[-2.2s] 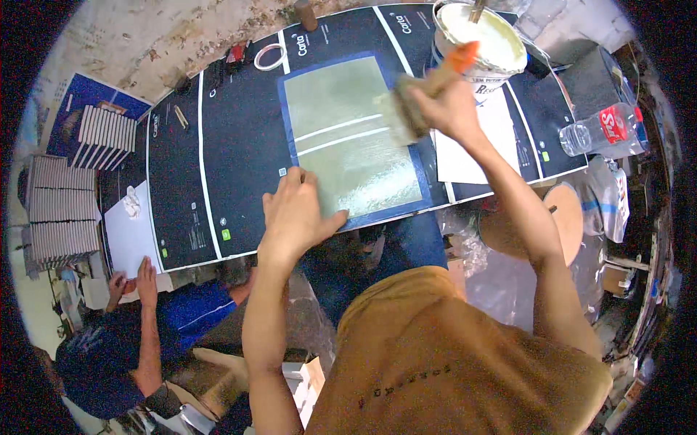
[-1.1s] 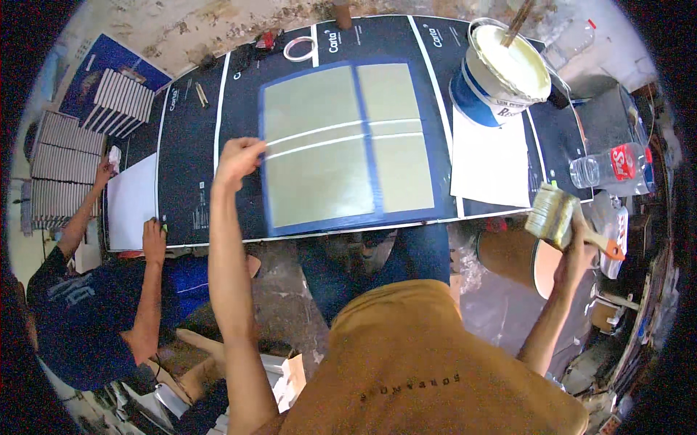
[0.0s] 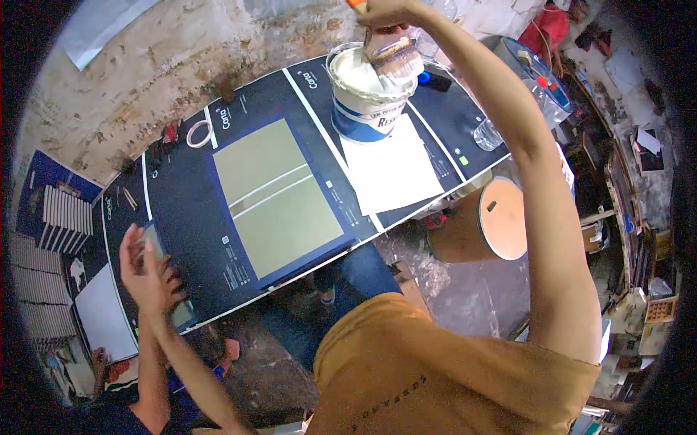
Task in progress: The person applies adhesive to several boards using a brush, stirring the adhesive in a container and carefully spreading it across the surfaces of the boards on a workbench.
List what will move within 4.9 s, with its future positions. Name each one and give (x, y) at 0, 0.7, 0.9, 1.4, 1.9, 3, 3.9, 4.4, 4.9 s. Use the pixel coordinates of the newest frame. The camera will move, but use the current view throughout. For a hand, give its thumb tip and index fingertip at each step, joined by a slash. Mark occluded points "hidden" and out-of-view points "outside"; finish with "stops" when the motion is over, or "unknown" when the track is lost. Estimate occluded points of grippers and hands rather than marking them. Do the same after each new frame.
wide brush with orange-tipped handle: (383, 38) (301, 128) (372, 127) (387, 164) (359, 133) (501, 179) (289, 130) (290, 115) (241, 85)
left hand: (147, 243)/(139, 229) (238, 221)/(253, 214) (221, 233)/(246, 219) (219, 248)/(247, 230) (226, 244)/(256, 232) (287, 118)/(275, 111) (227, 239)/(257, 245) (247, 238)/(267, 247) (246, 241)/(268, 252)
right hand: (365, 25)/(382, 28) (290, 120)/(307, 124) (363, 120)/(360, 116) (367, 165)/(381, 165) (333, 142)/(352, 137) (505, 170)/(500, 165) (279, 150)/(279, 132) (281, 115)/(283, 108) (235, 100)/(240, 92)

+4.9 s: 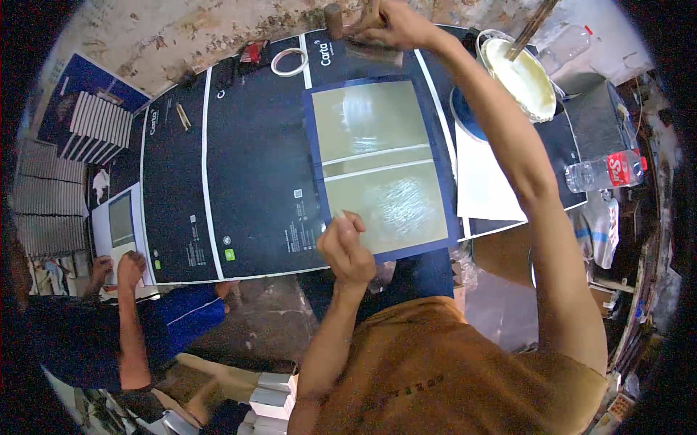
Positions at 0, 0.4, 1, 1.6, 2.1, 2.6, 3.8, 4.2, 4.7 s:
wide brush with orange-tipped handle: (370, 24) (320, 37) (403, 29) (385, 121) (425, 152) (454, 210) (472, 174) (446, 115) (389, 52)
left hand: (340, 214)/(357, 230) (335, 215)/(356, 237) (337, 211)/(352, 231) (332, 207)/(349, 230) (325, 216)/(350, 234) (307, 238)/(346, 234) (327, 215)/(349, 228) (332, 215)/(351, 226) (333, 225)/(357, 234)
right hand: (359, 38)/(366, 31) (307, 57)/(306, 49) (383, 50)/(392, 39) (380, 118)/(390, 117) (405, 152)/(415, 149) (435, 205)/(444, 208) (461, 179)/(468, 180) (431, 125)/(437, 109) (380, 70)/(374, 63)

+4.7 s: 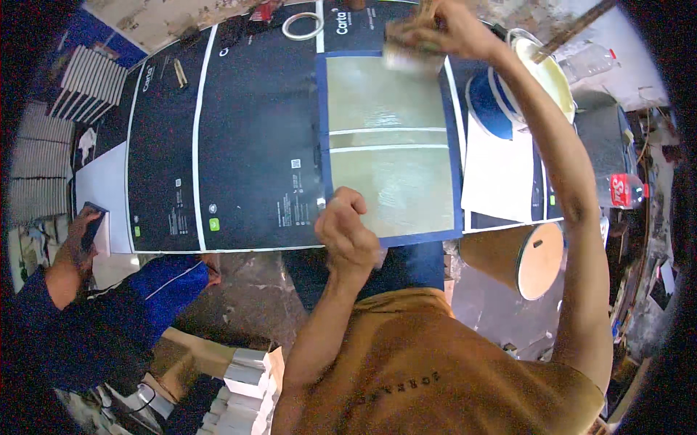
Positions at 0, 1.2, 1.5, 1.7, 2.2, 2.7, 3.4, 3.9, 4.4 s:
wide brush with orange-tipped handle: (419, 27) (331, 137) (328, 269) (350, 146) (345, 276) (374, 323) (379, 319) (441, 307) (434, 260)
left hand: (338, 201)/(359, 214) (403, 30)/(368, 52) (410, 35)/(372, 47) (421, 40)/(370, 62) (421, 45)/(366, 64) (417, 49)/(363, 60) (410, 40)/(360, 47) (419, 41)/(367, 49) (415, 36)/(366, 52)
right hand: (407, 43)/(400, 36) (332, 133)/(314, 121) (333, 235)/(309, 225) (352, 162)/(336, 147) (353, 262)/(335, 249) (373, 302)/(356, 288) (376, 308)/(350, 294) (431, 292)/(419, 272) (437, 250)/(426, 231)

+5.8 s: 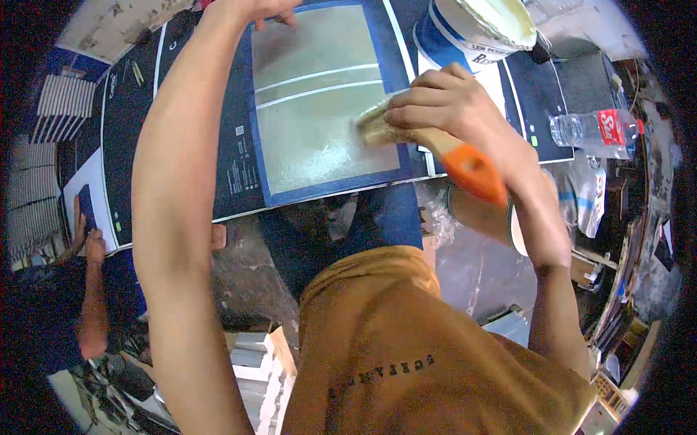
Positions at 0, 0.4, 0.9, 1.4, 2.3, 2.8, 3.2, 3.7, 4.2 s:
wide brush with orange-tipped handle: (425, 139) (546, 155) (266, 54) (278, 28) (361, 38) (298, 46) (497, 63) (522, 109) (538, 127)
left hand: outside/(295, 5) (294, 11)/(271, 7) (308, 175)/(270, 142) stops
right hand: (424, 145)/(401, 133) (506, 166)/(501, 159) (268, 83)/(264, 69) (275, 47)/(253, 43) (334, 30)/(359, 35) (278, 38)/(299, 54) (473, 46)/(485, 47) (501, 89)/(505, 99) (526, 107)/(531, 114)

